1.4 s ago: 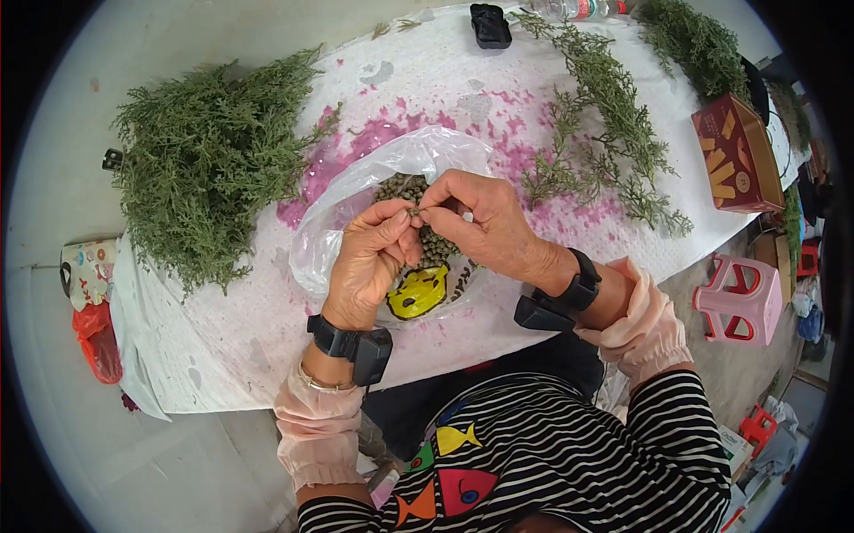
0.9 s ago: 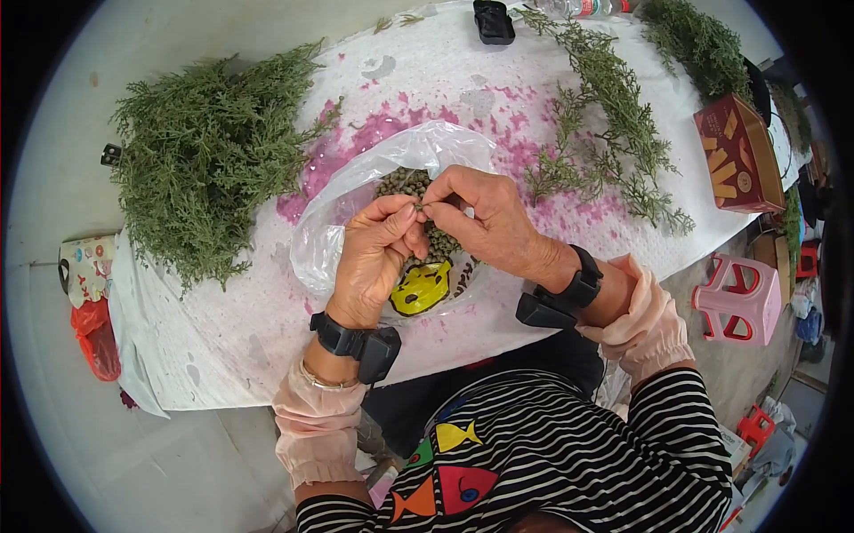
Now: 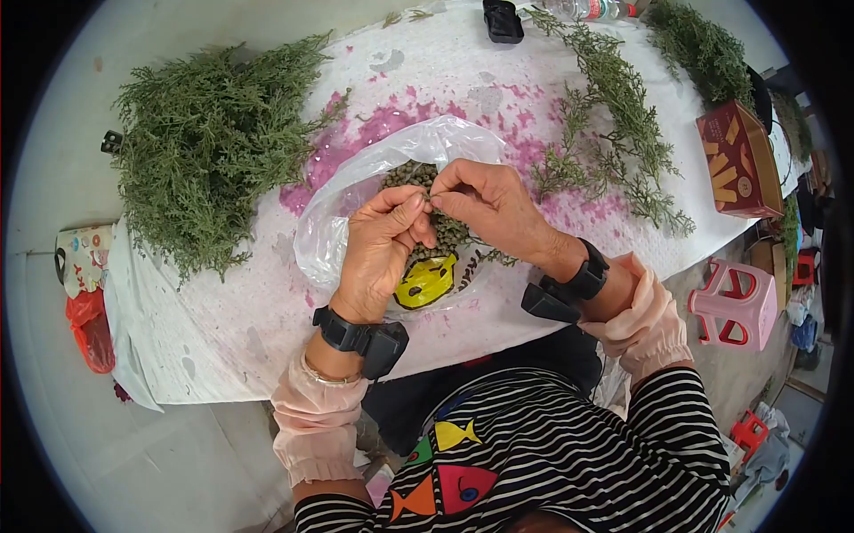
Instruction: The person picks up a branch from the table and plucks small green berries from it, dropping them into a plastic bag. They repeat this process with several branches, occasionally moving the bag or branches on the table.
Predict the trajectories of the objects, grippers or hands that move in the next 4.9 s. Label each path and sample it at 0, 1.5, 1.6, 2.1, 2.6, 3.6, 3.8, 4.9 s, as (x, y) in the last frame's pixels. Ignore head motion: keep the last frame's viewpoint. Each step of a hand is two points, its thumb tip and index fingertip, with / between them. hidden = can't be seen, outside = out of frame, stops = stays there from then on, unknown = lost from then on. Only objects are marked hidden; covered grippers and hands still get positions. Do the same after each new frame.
green cypress sprig: (559, 172) (559, 172) (598, 131) (545, 141) (447, 183) (418, 204) (419, 201) (478, 215)
left hand: (413, 197)/(420, 190) (387, 203)/(396, 173) (467, 235)/(476, 204) (466, 200)/(471, 173) (478, 229)/(479, 210) (432, 205)/(439, 174) (436, 201)/(438, 174) (416, 222)/(417, 214)
right hand: (441, 200)/(439, 200) (588, 154)/(585, 129) (604, 139)/(599, 119) (586, 104)/(560, 107) (496, 202)/(469, 161) (666, 72)/(676, 40) (457, 169)/(445, 141) (444, 187)/(440, 185)

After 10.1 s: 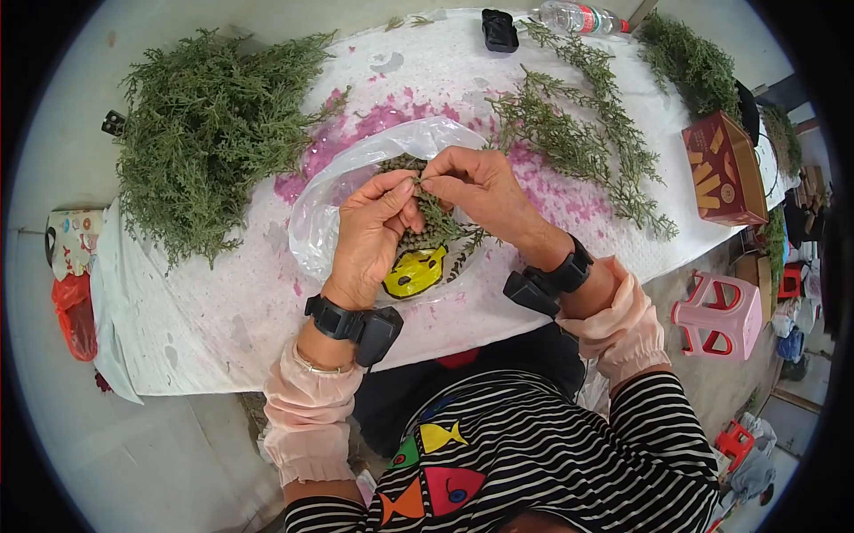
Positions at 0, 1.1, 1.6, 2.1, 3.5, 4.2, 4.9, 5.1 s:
left hand: (404, 183)/(412, 175) (407, 185)/(414, 177) (407, 186)/(414, 178) (409, 186)/(417, 179) (405, 183)/(413, 176) (405, 187)/(413, 179) (410, 183)/(418, 173) (421, 192)/(424, 165)
right hand: (429, 184)/(427, 186) (432, 185)/(432, 186) (431, 187)/(429, 189) (432, 188)/(430, 190) (429, 186)/(430, 187) (429, 188)/(429, 190) (431, 182)/(430, 185) (450, 166)/(443, 168)

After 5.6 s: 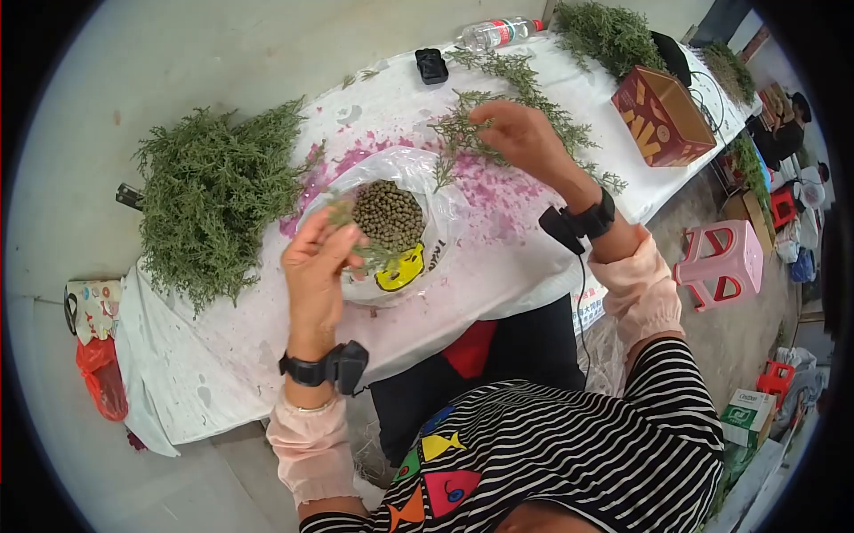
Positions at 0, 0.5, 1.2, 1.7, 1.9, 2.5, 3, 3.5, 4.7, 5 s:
green cypress sprig: (358, 235) (255, 270) hidden hidden hidden hidden hidden hidden hidden hidden
green cypress sprig: hidden (471, 119) (482, 172) (456, 239) (437, 247) (349, 241) (465, 104) (380, 195) hidden hidden
left hand: (358, 232)/(353, 207) (229, 253)/(228, 236) (436, 195)/(439, 183) (444, 202)/(449, 197) (407, 210)/(416, 206) (366, 218)/(393, 224) (383, 215)/(397, 211) (361, 199)/(365, 194) (380, 223)/(375, 212) (385, 222)/(380, 212)
right hand: (474, 141)/(466, 128) (475, 127)/(470, 127) (510, 173)/(496, 155) (488, 248)/(463, 238) (465, 199)/(444, 179) (385, 196)/(362, 201) (463, 119)/(457, 116) (378, 201)/(373, 193) (393, 194)/(393, 193) (390, 191)/(392, 194)

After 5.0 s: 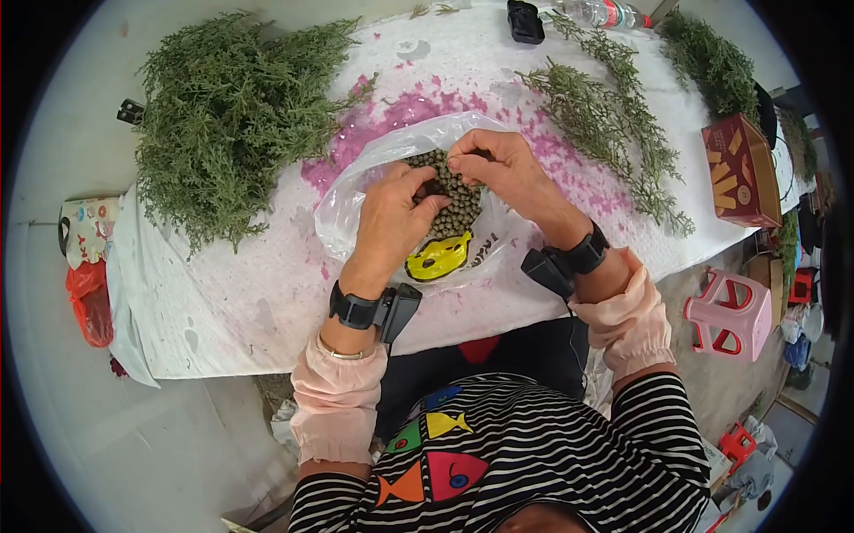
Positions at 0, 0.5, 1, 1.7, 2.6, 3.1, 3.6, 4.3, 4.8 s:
left hand: (438, 198)/(434, 183) (431, 190)/(434, 178) (431, 172)/(439, 167) (422, 170)/(433, 160) (424, 171)/(432, 156) (418, 168)/(426, 155) (421, 169)/(431, 156) stops

